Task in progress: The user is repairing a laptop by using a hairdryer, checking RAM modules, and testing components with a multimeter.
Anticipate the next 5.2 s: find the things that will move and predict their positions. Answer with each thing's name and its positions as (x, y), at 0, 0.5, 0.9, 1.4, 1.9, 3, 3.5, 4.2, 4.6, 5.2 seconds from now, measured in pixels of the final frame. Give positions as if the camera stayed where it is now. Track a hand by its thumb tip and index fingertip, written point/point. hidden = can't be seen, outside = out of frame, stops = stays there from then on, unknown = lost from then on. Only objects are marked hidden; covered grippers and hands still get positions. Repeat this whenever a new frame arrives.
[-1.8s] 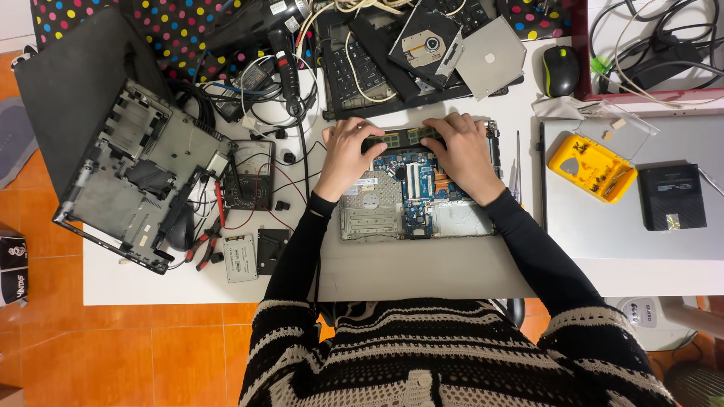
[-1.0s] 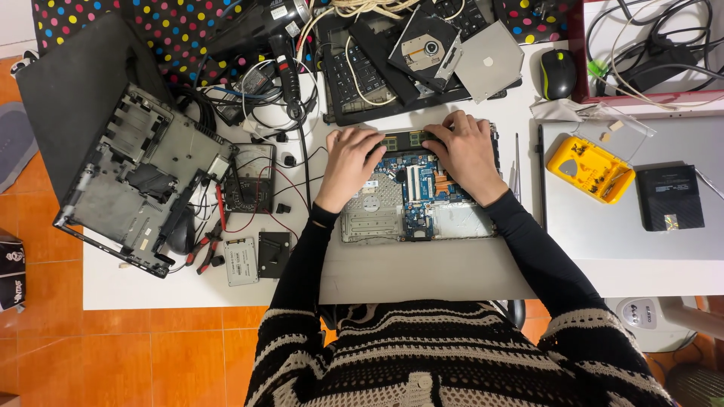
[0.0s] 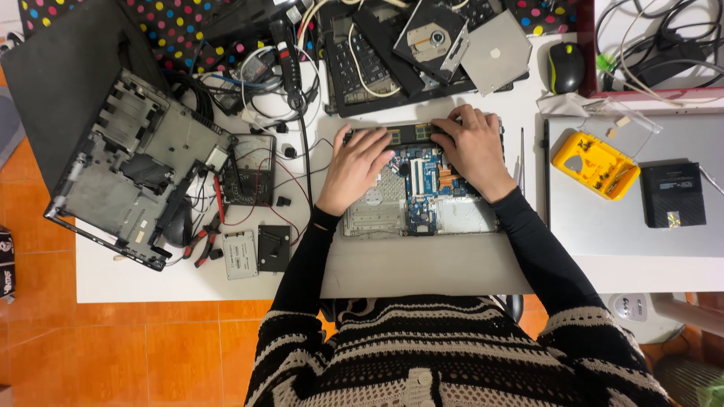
left hand: (390, 156)/(386, 139) (355, 138)/(355, 123) (365, 147)/(366, 133) (362, 144)/(363, 129) (366, 144)/(368, 129) (367, 141)/(370, 127) (362, 141)/(364, 128) stops
right hand: (435, 137)/(435, 122) (438, 140)/(439, 125) (438, 144)/(437, 125) (362, 330)/(362, 341) (362, 336)/(362, 336) (415, 319)/(393, 313) (396, 293)/(382, 287) (433, 297)/(417, 282) (442, 297)/(426, 278) (454, 299)/(440, 272)

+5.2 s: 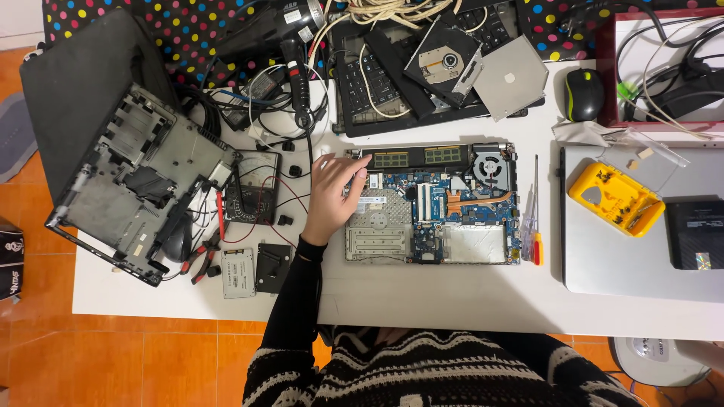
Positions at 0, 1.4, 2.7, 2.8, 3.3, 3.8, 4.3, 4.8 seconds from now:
red multimeter probe: (219, 214) (219, 214) (204, 226) (204, 227) (185, 251) (285, 223) (365, 215) (485, 193)
black multimeter probe: (239, 194) (239, 194) hidden hidden hidden (254, 230) (317, 209) (287, 178)
left hand: (364, 172)/(368, 158) (381, 176)/(386, 164) (210, 248)/(190, 243) (209, 250)/(193, 241) (203, 278)/(198, 274) (242, 243)/(241, 227) (327, 218)/(319, 209) (261, 200)/(258, 190)
right hand: (455, 335)/(441, 305) (493, 338)/(486, 323) (236, 224)/(214, 221) (237, 220)/(227, 216) (247, 235)/(212, 242) (284, 236)/(274, 224) (354, 225)/(363, 216) (460, 193)/(455, 155)

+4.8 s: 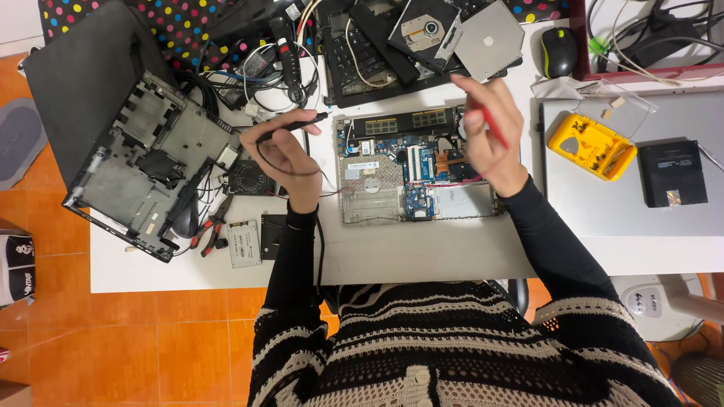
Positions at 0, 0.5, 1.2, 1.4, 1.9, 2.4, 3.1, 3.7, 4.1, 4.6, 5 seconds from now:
red multimeter probe: (490, 122) (485, 108) (426, 114) (428, 113) (428, 112) (419, 120) (419, 122) (418, 124) stops
black multimeter probe: (303, 122) (341, 110) (352, 119) stops
left hand: (284, 132)/(279, 125) (345, 114)/(346, 107) (363, 118)/(361, 118) stops
right hand: (468, 111)/(460, 79) (462, 105)/(456, 101) (419, 112)/(415, 116) (422, 111)/(418, 114) (423, 114)/(422, 111) (411, 127)/(410, 121) (410, 130)/(407, 122) (409, 133)/(408, 125) stops

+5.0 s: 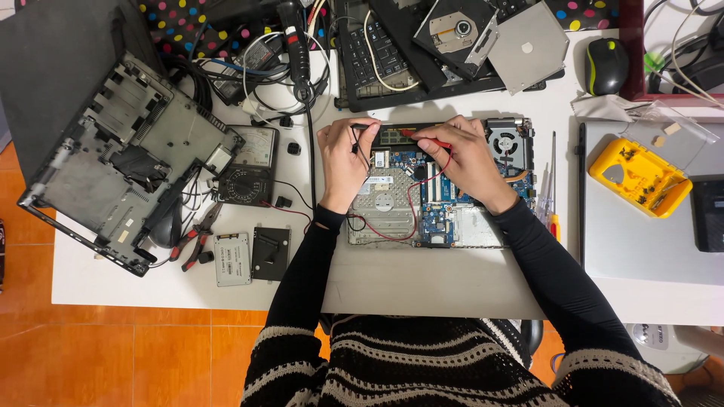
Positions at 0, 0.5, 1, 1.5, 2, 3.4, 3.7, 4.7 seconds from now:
right hand: (419, 150)/(416, 136) (420, 148)/(418, 136) (423, 145)/(421, 137) (426, 142)/(424, 137) (427, 140)/(425, 136) (433, 136)/(431, 135) stops

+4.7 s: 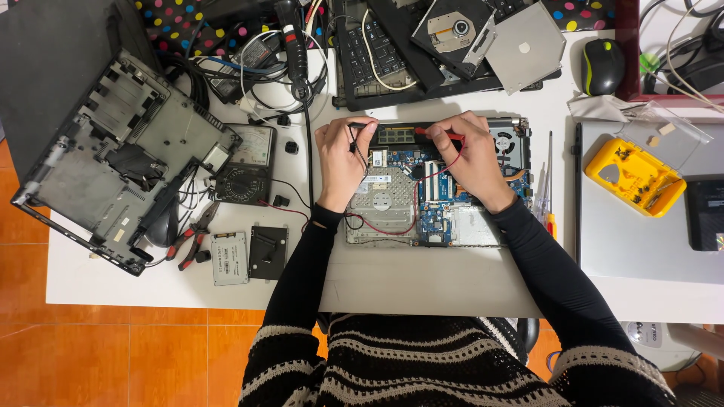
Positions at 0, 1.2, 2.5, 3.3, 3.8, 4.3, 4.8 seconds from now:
red multimeter probe: (440, 133) (435, 136) (440, 135) (437, 136) (432, 138) (485, 108) (482, 116)
black multimeter probe: (360, 124) (361, 125) (355, 125) (363, 126) (365, 125) (389, 105) (419, 94)
left hand: (373, 125)/(370, 123) (375, 126)/(372, 123) (369, 124)/(365, 122) (375, 125)/(373, 123) (377, 126)/(376, 123) (400, 105)/(398, 103) (432, 93)/(425, 90)
right hand: (433, 133)/(432, 132) (426, 138)/(424, 133) (433, 134)/(432, 133) (429, 136)/(426, 134) (421, 143)/(420, 137) (478, 105)/(472, 105) (477, 112)/(472, 112)

